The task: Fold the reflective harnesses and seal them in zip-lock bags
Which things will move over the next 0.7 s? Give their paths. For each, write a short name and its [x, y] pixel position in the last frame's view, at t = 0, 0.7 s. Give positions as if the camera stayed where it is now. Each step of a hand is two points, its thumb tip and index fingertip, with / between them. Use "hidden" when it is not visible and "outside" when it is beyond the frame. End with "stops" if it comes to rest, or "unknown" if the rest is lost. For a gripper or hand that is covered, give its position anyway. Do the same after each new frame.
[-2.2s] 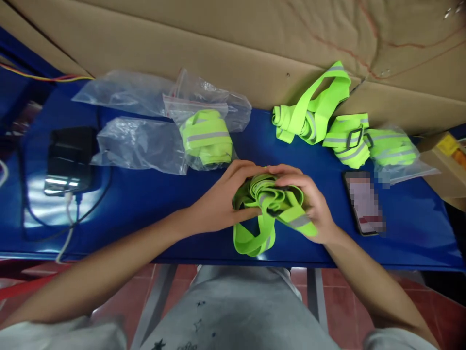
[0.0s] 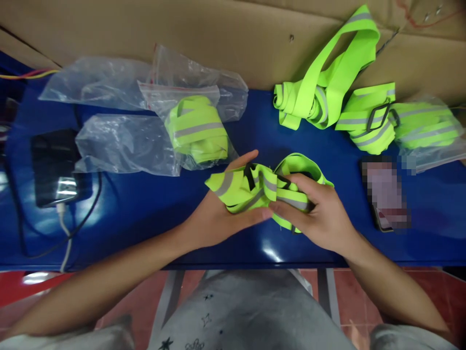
neon yellow reflective harness: [268, 190] [303, 193]
left hand: [272, 211]/[260, 156] [261, 194]/[255, 162]
right hand: [270, 202]/[277, 190] [363, 200]/[336, 187]

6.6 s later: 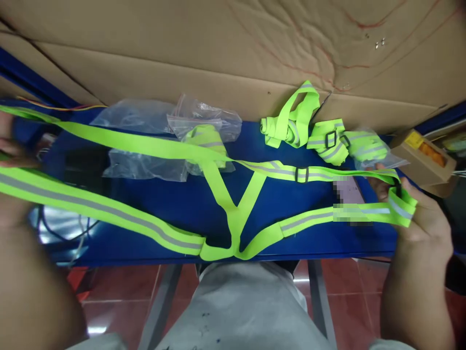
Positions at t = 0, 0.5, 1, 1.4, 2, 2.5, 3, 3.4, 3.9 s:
neon yellow reflective harness: [234, 199] [237, 190] [240, 193] [256, 200] [255, 204] [260, 196] [267, 200] [254, 190] [241, 180]
right hand: [390, 178]/[383, 177] [377, 167]/[397, 149] [343, 154]/[343, 121] [281, 172]/[268, 141] [282, 174]/[276, 147] [269, 195]/[278, 142] [278, 200]/[268, 186] [275, 189]/[289, 143] [285, 177]/[290, 180]

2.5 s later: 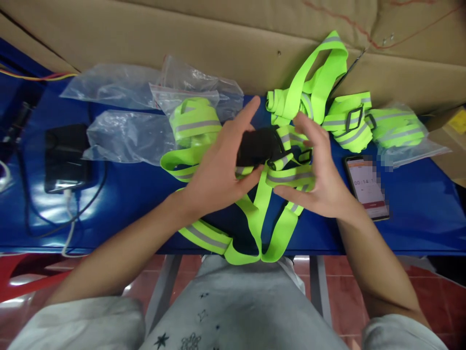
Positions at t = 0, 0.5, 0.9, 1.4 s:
neon yellow reflective harness: [262, 190] [271, 196] [255, 182] [238, 169]
left hand: [263, 173]/[267, 107] [272, 208]/[279, 115] [259, 170]/[247, 122] [222, 119]/[185, 89]
right hand: [273, 187]/[288, 119] [284, 196]/[273, 177] [280, 182]/[303, 121] [294, 166]/[300, 170]

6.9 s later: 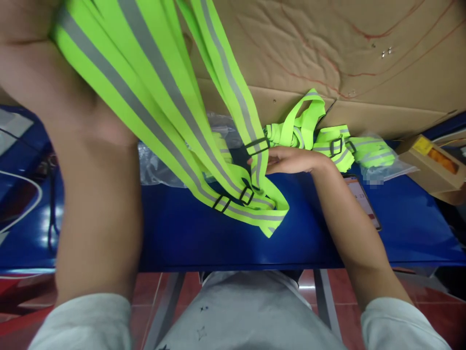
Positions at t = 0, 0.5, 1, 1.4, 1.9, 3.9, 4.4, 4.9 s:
neon yellow reflective harness: [193, 122] [228, 136] [244, 159] [252, 144] [266, 124] [257, 155] [271, 149] [258, 156]
right hand: [258, 174]/[250, 169] [248, 149]/[240, 136] [267, 110]/[258, 96] [279, 111]/[257, 115] [304, 103]/[303, 105] [297, 128]/[255, 112] [282, 117]/[290, 92] [290, 127]/[254, 103]

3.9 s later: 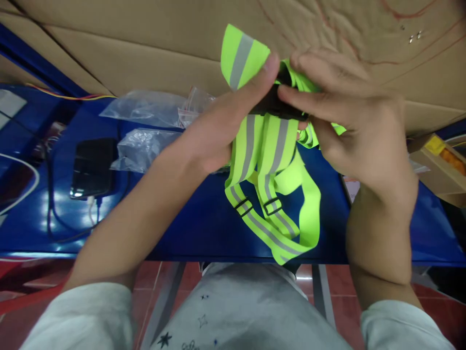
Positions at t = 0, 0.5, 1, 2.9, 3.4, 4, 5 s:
neon yellow reflective harness: [269, 146] [284, 140] [269, 146] [270, 118] [279, 118] [263, 115] [233, 98]
left hand: [290, 61]/[313, 85] [301, 123]/[312, 122] unknown
right hand: [316, 116]/[273, 96] [301, 103]/[311, 75] [308, 115]/[269, 87] [298, 104]/[288, 74] [292, 114]/[297, 91] [290, 139]/[276, 116] [247, 144]/[243, 84]

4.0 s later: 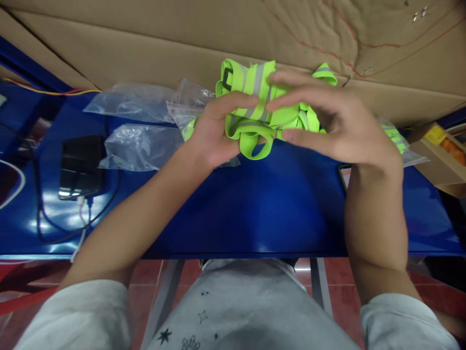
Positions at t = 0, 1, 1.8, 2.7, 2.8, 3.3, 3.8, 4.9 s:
neon yellow reflective harness: [255, 105] [223, 88] [291, 93] [285, 177] [280, 183] [273, 200] [271, 200] [235, 200]
clear zip-lock bag: [142, 147] [142, 147] [142, 147] [190, 188] [211, 191] [220, 202] [225, 202] [251, 202]
left hand: [262, 96]/[274, 89] [236, 84]/[245, 72] unknown
right hand: [284, 130]/[268, 105] [237, 137]/[230, 70] [299, 132]/[312, 86] [286, 180]/[280, 165] [283, 183]/[277, 168] [270, 201]/[276, 192] [277, 194]/[275, 182] [297, 206]/[270, 208]

